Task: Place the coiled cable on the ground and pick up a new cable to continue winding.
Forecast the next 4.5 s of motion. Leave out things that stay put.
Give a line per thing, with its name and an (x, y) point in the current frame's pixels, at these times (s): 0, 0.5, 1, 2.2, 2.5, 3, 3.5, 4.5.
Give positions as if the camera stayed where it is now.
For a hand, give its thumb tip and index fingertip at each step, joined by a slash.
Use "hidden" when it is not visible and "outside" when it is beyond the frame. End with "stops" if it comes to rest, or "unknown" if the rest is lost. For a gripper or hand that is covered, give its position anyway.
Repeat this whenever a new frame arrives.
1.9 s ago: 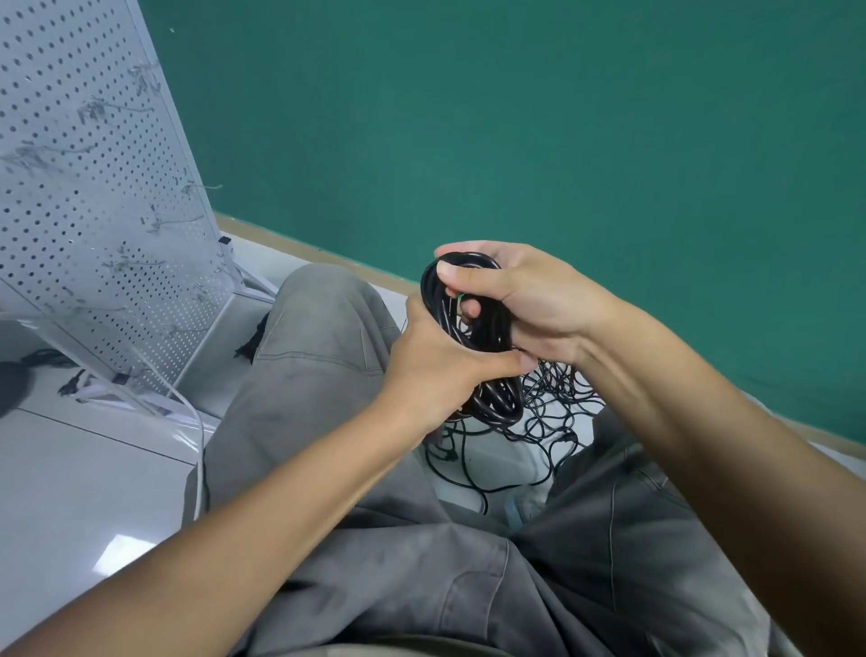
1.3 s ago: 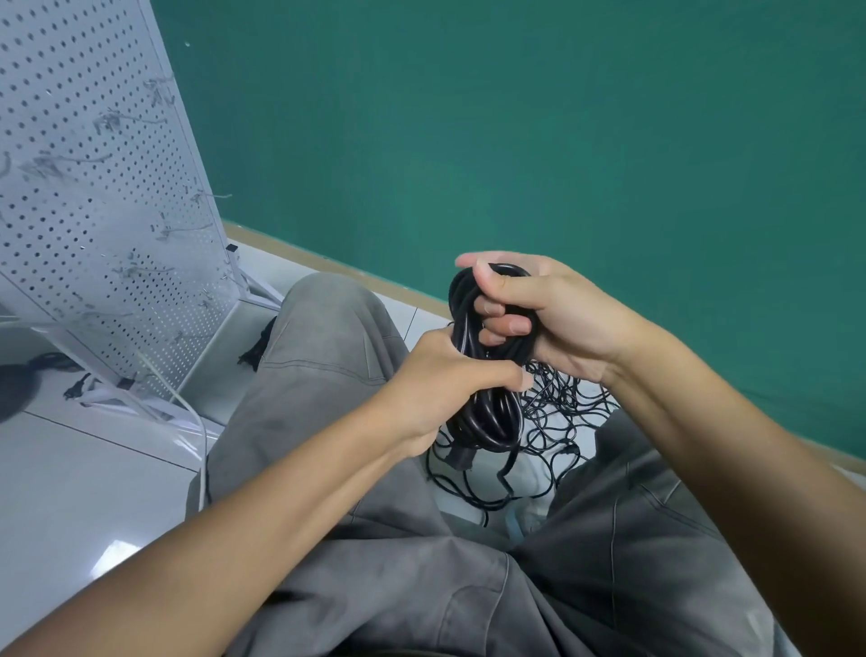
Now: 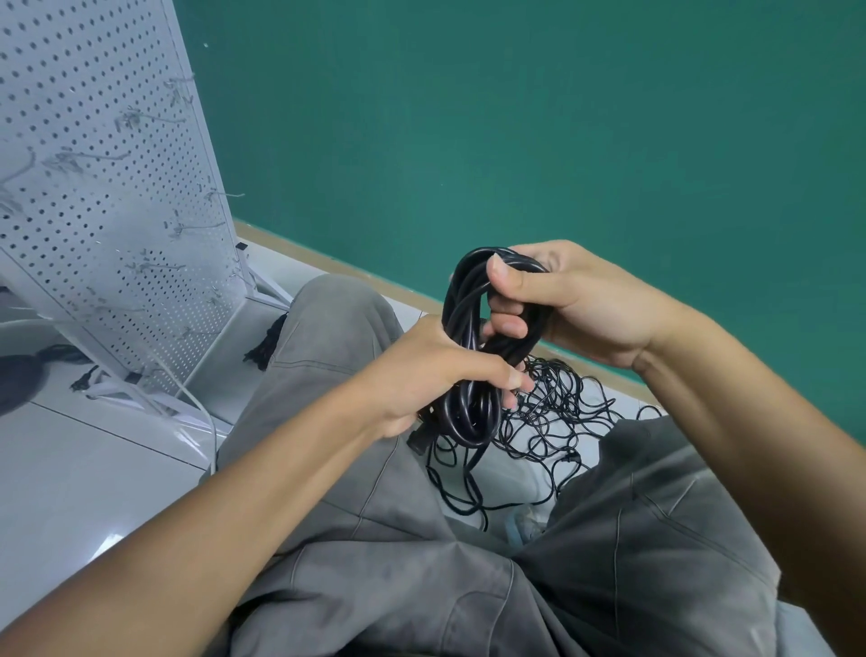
coiled black power cable: (480, 345) (495, 344) (447, 314) (427, 303) (446, 313) (436, 310) (455, 324) (483, 369)
left hand: (513, 383)/(513, 341) (536, 384)/(536, 360) (488, 314)/(489, 329) (455, 300)/(454, 319) (484, 288)/(478, 331) (472, 322)/(463, 323) (492, 341)/(482, 344) (513, 387)/(502, 397)
right hand: (481, 271)/(509, 310) (487, 261)/(481, 308) (510, 254)/(446, 297) (474, 318)/(471, 310) (471, 313)/(498, 314) (495, 375)/(500, 368) (520, 316)/(515, 314) (537, 265)/(522, 269)

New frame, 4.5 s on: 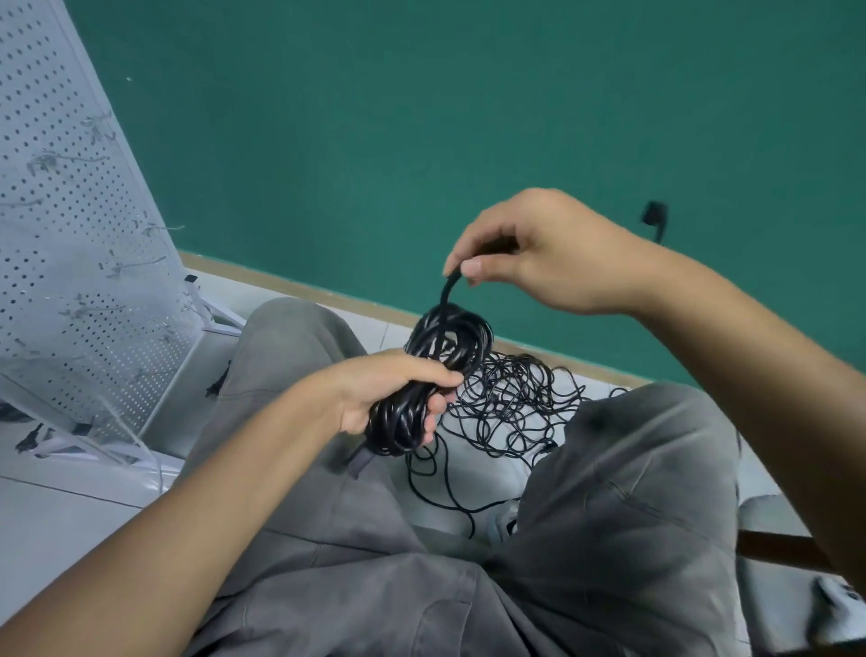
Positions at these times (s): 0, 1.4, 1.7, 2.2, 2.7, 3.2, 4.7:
coiled black power cable: (428, 377) (430, 335) (448, 350) (441, 353) (438, 348) (449, 363) (510, 429)
left hand: (463, 390)/(453, 401) (462, 321)/(465, 353) (472, 325)/(490, 357) (484, 339)/(479, 356) (482, 340)/(458, 345) (488, 357)/(475, 364) (551, 470)/(503, 473)
right hand: (464, 269)/(451, 275) (476, 289)/(408, 337) (479, 346)/(450, 341) (467, 336)/(462, 378) (462, 344)/(497, 383) (494, 357)/(503, 385) (461, 374)/(462, 371)

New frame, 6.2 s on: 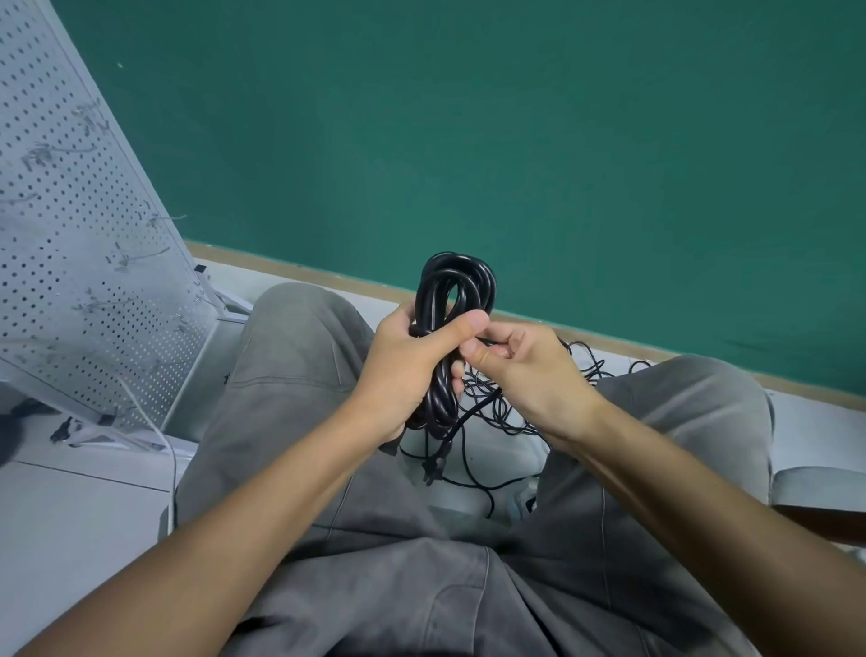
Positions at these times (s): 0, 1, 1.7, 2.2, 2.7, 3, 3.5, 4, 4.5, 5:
coiled black power cable: (447, 339) (466, 357) (475, 354) (414, 300) (454, 346) (445, 352) (460, 356) (458, 360) (450, 355) (456, 363)
left hand: (478, 316)/(457, 321) (518, 366)/(462, 377) (502, 358)/(480, 315) (414, 250)/(470, 296) (472, 302)/(480, 308) (455, 283)/(475, 314) (493, 318)/(505, 335) (481, 312)/(524, 334) (462, 303)/(492, 325) (459, 307)/(476, 305)
right hand: (461, 340)/(449, 356) (487, 312)/(478, 307) (454, 281)/(457, 283) (459, 294)/(431, 303) (464, 323)/(459, 336) (472, 327)/(474, 313) (517, 357)/(494, 325) (539, 314)/(523, 287) (525, 324)/(530, 274) (501, 348)/(479, 294)

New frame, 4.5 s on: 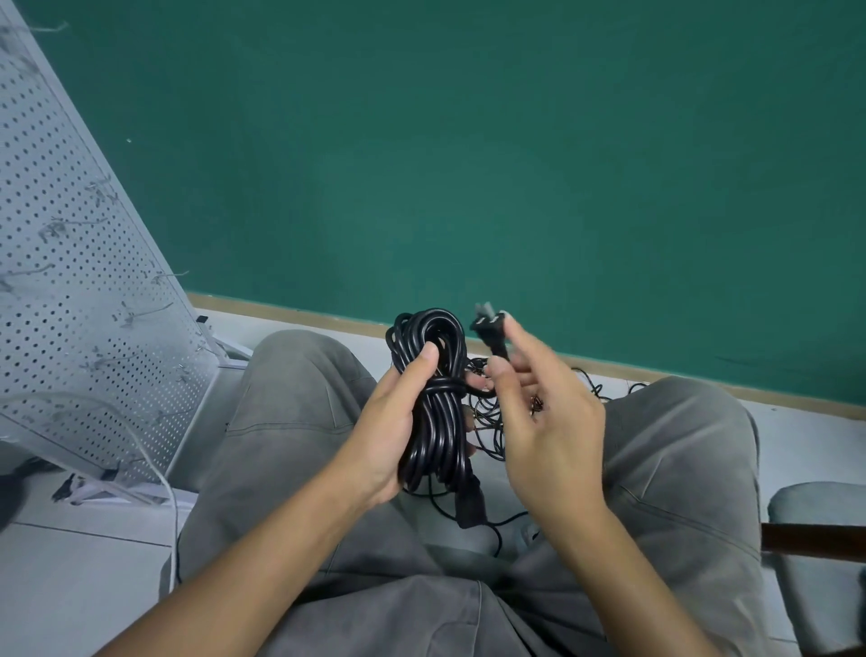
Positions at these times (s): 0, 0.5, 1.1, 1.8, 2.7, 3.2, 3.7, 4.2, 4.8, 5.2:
coiled black power cable: (433, 396) (440, 402) (433, 401) (444, 412) (436, 400) (435, 411) (443, 420) (439, 420) (451, 412) (462, 405)
left hand: (440, 346)/(473, 364) (438, 350)/(456, 346) (420, 348)/(449, 362) (427, 353)/(447, 384) (434, 361)/(446, 353) (432, 373)/(435, 380) (444, 373)/(448, 381) (439, 368)/(435, 381) (427, 365)/(449, 361) (455, 377)/(454, 349)
right hand: (499, 363)/(499, 317) (481, 385)/(458, 336) (466, 377)/(447, 341) (477, 362)/(447, 360) (463, 356)/(452, 347) (456, 389)/(461, 383) (473, 405)/(468, 395) (464, 409)/(462, 387) (478, 378)/(459, 369) (483, 369)/(461, 366)

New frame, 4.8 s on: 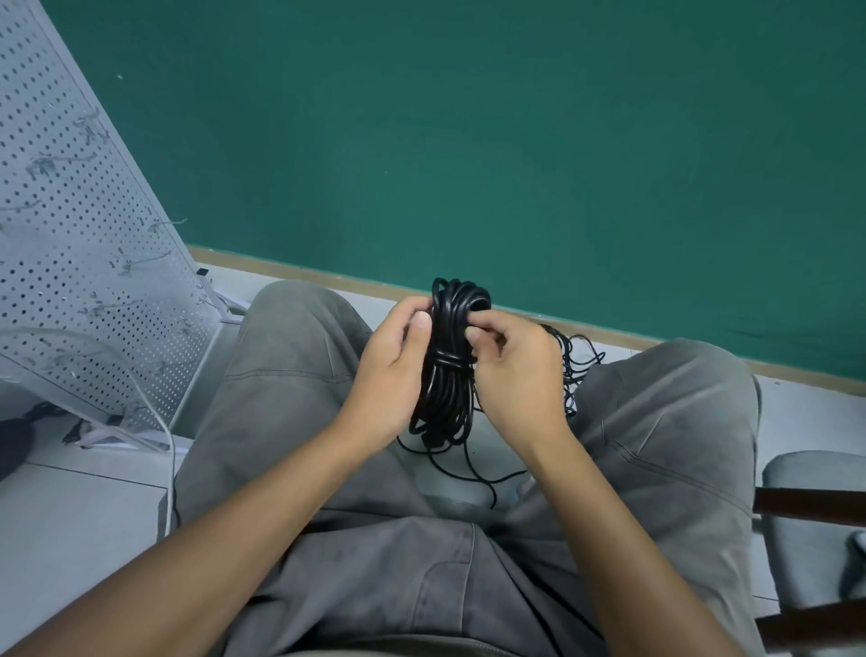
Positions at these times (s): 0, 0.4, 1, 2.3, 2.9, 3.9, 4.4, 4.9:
coiled black power cable: (449, 362) (464, 356) (467, 352) (424, 264) (306, 204) (258, 352) stops
left hand: (426, 312)/(450, 310) (455, 326)/(455, 296) (440, 321)/(451, 290) (426, 222)/(429, 206) (308, 157)/(301, 138) (277, 333)/(273, 330) (331, 326)/(329, 322) (387, 321)/(384, 318)
right hand: (479, 329)/(459, 319) (484, 320)/(461, 315) (490, 314)/(470, 310) (426, 216)/(421, 171) (386, 156)/(383, 149) (390, 308)/(387, 308) (410, 310)/(410, 311) (428, 335)/(429, 324)

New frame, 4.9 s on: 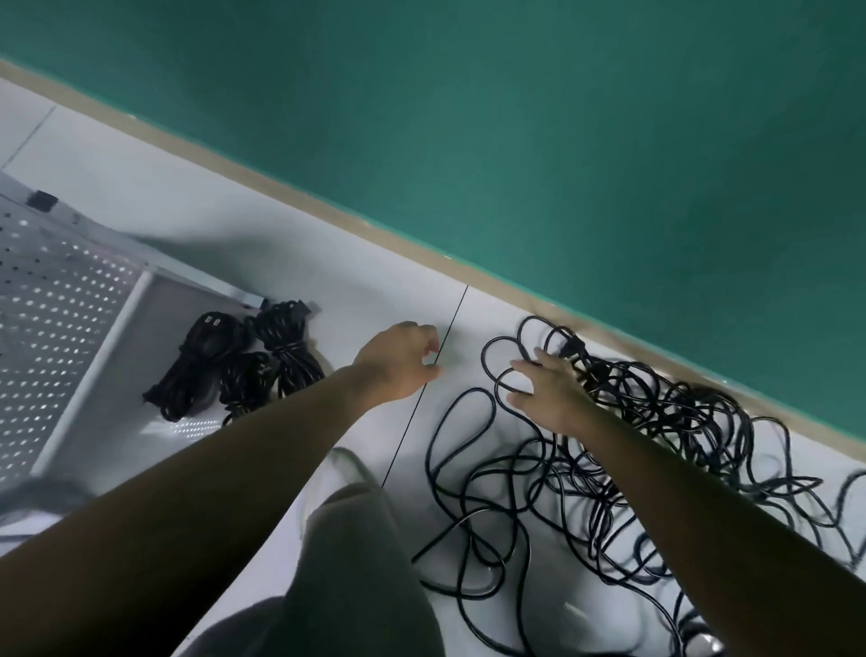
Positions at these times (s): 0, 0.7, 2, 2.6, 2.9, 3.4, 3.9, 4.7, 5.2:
left hand: (436, 364)/(432, 347) (449, 378)/(445, 365) unknown

